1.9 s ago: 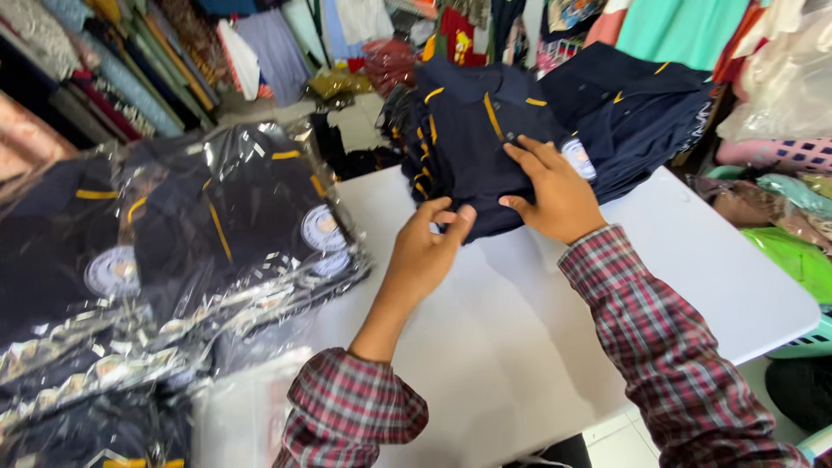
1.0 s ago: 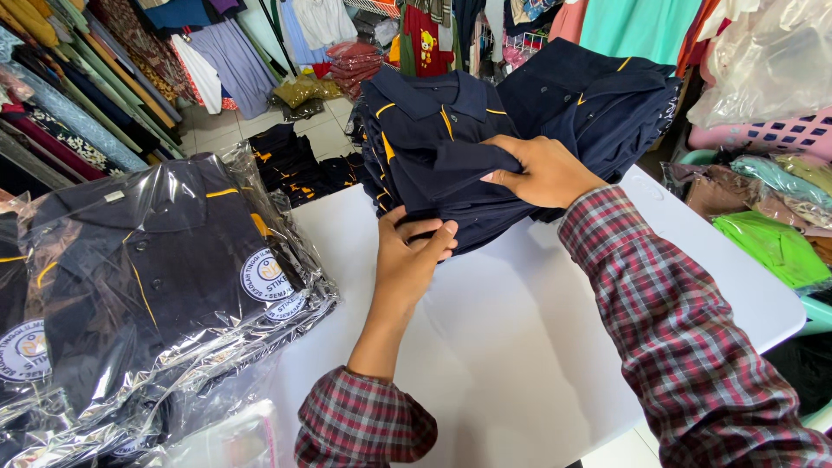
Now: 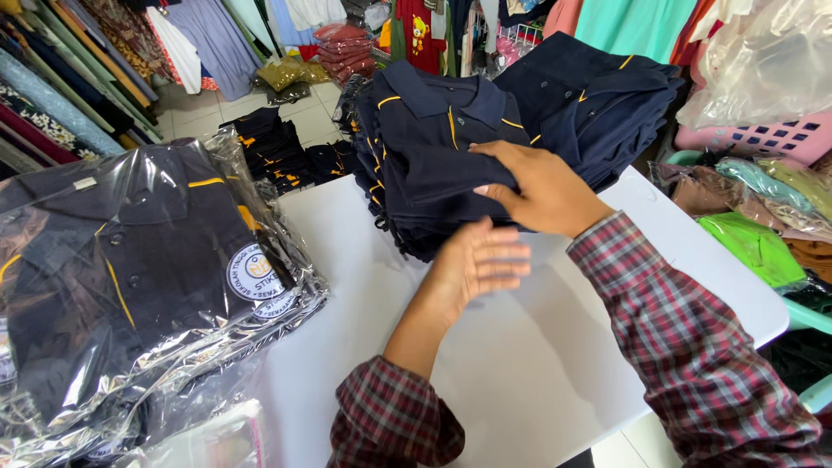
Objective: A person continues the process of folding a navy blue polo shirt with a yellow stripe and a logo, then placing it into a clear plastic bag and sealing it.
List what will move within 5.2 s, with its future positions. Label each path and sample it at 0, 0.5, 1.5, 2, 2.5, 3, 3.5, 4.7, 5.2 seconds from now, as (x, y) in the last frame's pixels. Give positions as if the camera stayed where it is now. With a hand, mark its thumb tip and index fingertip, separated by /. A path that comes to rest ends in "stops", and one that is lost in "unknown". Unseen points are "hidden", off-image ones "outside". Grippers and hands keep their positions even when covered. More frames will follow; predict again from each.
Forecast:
folded navy polo shirt set: (449, 140) (450, 149) (478, 325) (429, 410) (428, 396) (431, 396) (423, 403) (431, 416) (431, 416)
left hand: (486, 219)/(516, 234) (462, 247)/(471, 235) (374, 279)/(439, 283) (386, 414)/(361, 383) (426, 431)/(398, 379) (426, 433)/(401, 381) (429, 440)/(402, 381) (433, 439)/(404, 380) outside
right hand: (477, 184)/(467, 148) (492, 211)/(454, 151) (545, 404)/(468, 368) outside/(410, 467) (443, 433)/(424, 376) (444, 427)/(426, 374) (437, 426)/(421, 376) (441, 420)/(428, 372) (453, 435)/(442, 433)

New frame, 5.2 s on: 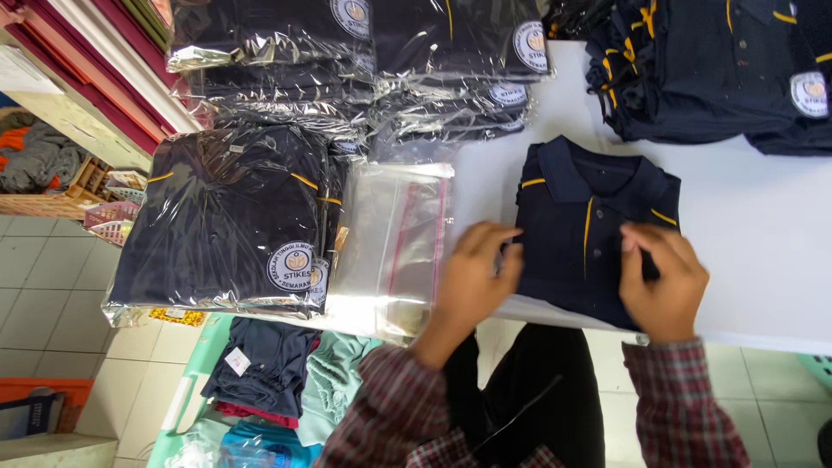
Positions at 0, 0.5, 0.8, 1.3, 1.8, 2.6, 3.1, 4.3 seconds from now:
clear plastic bag: hidden (395, 240) (397, 240) (395, 240) (437, 234) (753, 206) (812, 258) (594, 179)
clear plastic bag: hidden hidden hidden hidden (435, 239) (735, 207) (749, 251) outside
left hand: (513, 248)/(518, 232) (412, 237)/(407, 235) (404, 238)/(398, 230) (383, 233)/(384, 232) (373, 228)/(373, 223) (479, 226)/(473, 219) (713, 284)/(708, 262) (572, 241)/(556, 180)
right hand: (633, 236)/(623, 231) (433, 259)/(433, 258) (429, 239)/(447, 227) (430, 229)/(429, 226) (492, 177)/(491, 173) outside outside (577, 241)/(573, 184)

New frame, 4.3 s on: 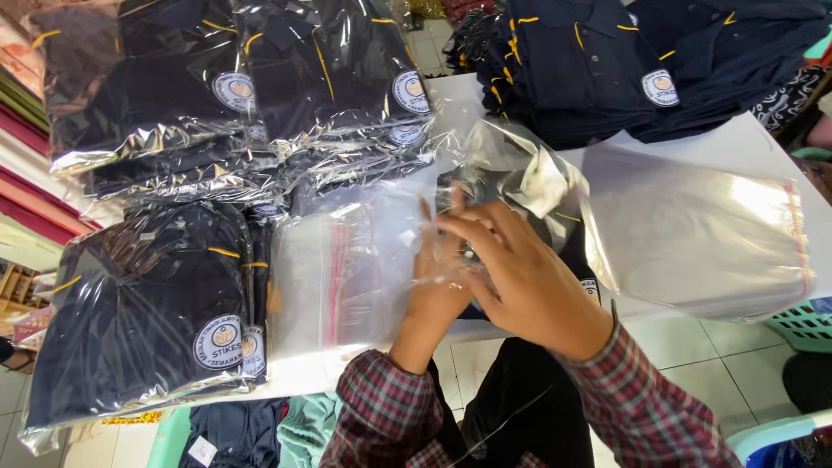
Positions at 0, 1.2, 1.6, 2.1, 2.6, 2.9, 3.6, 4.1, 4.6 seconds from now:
clear plastic bag: (474, 208) (397, 236) (409, 227) (430, 212) (438, 214) (438, 215) (466, 207) (444, 208) (450, 215)
left hand: (481, 264)/(452, 212) (397, 199)/(347, 177) (426, 195)/(395, 192) (392, 163)/(416, 137) (465, 152)/(412, 130) (501, 165)/(421, 117) (459, 164)/(445, 154) (470, 175)/(430, 145) (463, 184)/(437, 159)
right hand: (465, 270)/(441, 223) (473, 309)/(482, 324) (473, 291)/(488, 292) (493, 261)/(512, 279) (492, 286)/(491, 311) (496, 288)/(491, 309) (501, 278)/(497, 303) stops

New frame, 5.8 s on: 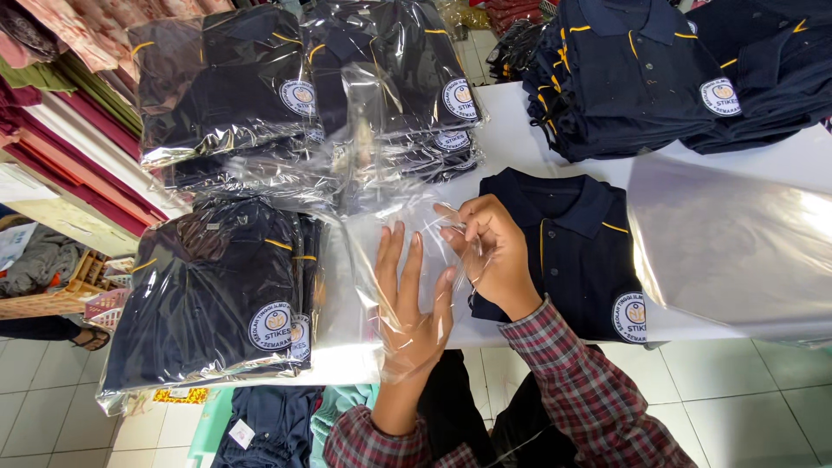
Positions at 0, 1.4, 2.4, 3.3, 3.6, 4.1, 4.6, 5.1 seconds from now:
folded navy polo shirt set: (559, 254) (559, 253) (535, 246) (546, 261) (543, 275) (560, 252) (577, 262) (597, 258)
left hand: (451, 269)/(419, 234) (546, 246)/(495, 231) (526, 247)/(486, 238) (522, 256)/(496, 250) (520, 273)/(501, 257) (532, 290)/(515, 259) (532, 295)/(532, 267) (556, 323)/(537, 299)
right hand: (440, 226)/(471, 241) (608, 261)/(637, 259) (607, 259)/(616, 261) (596, 259)/(592, 250) (565, 291)/(580, 267) (531, 285)/(589, 249) (560, 281)/(593, 252) (559, 289)/(580, 256)

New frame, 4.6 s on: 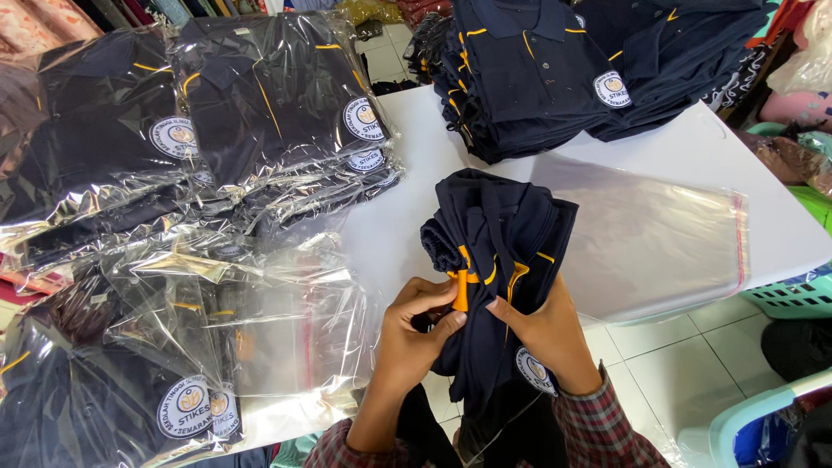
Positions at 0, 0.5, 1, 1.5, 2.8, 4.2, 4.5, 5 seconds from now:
folded navy polo shirt set: (499, 279) (515, 277) (509, 278) (554, 267) (593, 299) (635, 308) (606, 317) (483, 365)
clear plastic bag: (247, 319) (247, 319) (247, 319) (247, 319) (305, 296) (445, 218) (472, 219) (472, 219)
left hand: (464, 314)/(459, 287) (488, 345)/(465, 325) (474, 332)/(461, 316) (427, 390)/(361, 346) (417, 310)/(479, 311) (436, 228)/(408, 203) (463, 218)/(471, 182) (429, 232)/(454, 205)
right hand: (488, 296)/(516, 258) (488, 304)/(504, 265) (495, 303)/(498, 276) (547, 293)/(539, 255) (581, 328)/(586, 288) (627, 354)/(631, 314) (637, 385)/(632, 310) (530, 431)/(489, 336)

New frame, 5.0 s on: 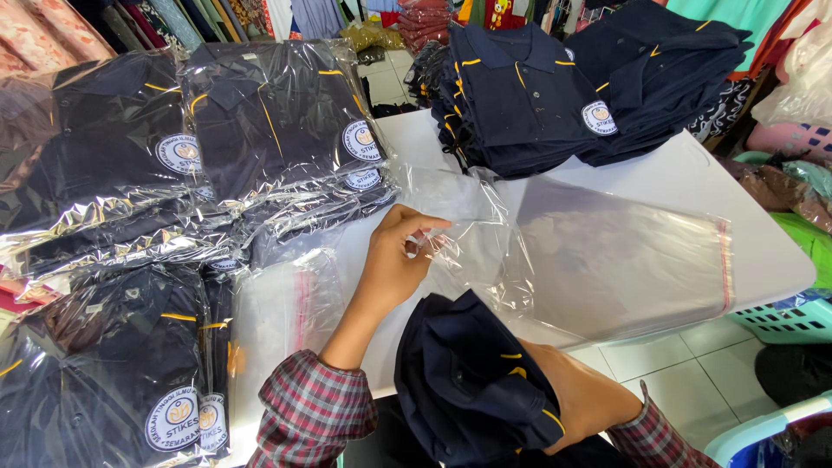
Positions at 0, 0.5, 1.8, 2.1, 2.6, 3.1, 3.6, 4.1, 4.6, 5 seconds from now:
folded navy polo shirt set: (474, 383) (478, 352) (472, 310) (476, 317) (481, 308) (474, 312) (472, 311) (473, 309) (482, 312) (484, 313)
clear plastic bag: (465, 241) (453, 224) (458, 229) (453, 229) (444, 230) (440, 231) (436, 231) (431, 241) (445, 247) (446, 247)
left hand: (425, 251)/(450, 226) (444, 266)/(447, 252) (425, 304)/(437, 295) (415, 307)/(421, 296) (437, 304)/(435, 297) (422, 318)/(397, 296) (412, 317)/(415, 303) (424, 333)/(430, 324) (410, 352)/(408, 317) (402, 330)/(411, 321)
right hand: (520, 452)/(481, 355) (501, 416)/(495, 314) (438, 300)/(478, 284) (509, 305)/(537, 275) (425, 407)/(433, 320) (433, 333)/(422, 284) (420, 331)/(407, 280) (423, 319)/(399, 283) (480, 388)/(451, 347) (511, 382)/(469, 350)

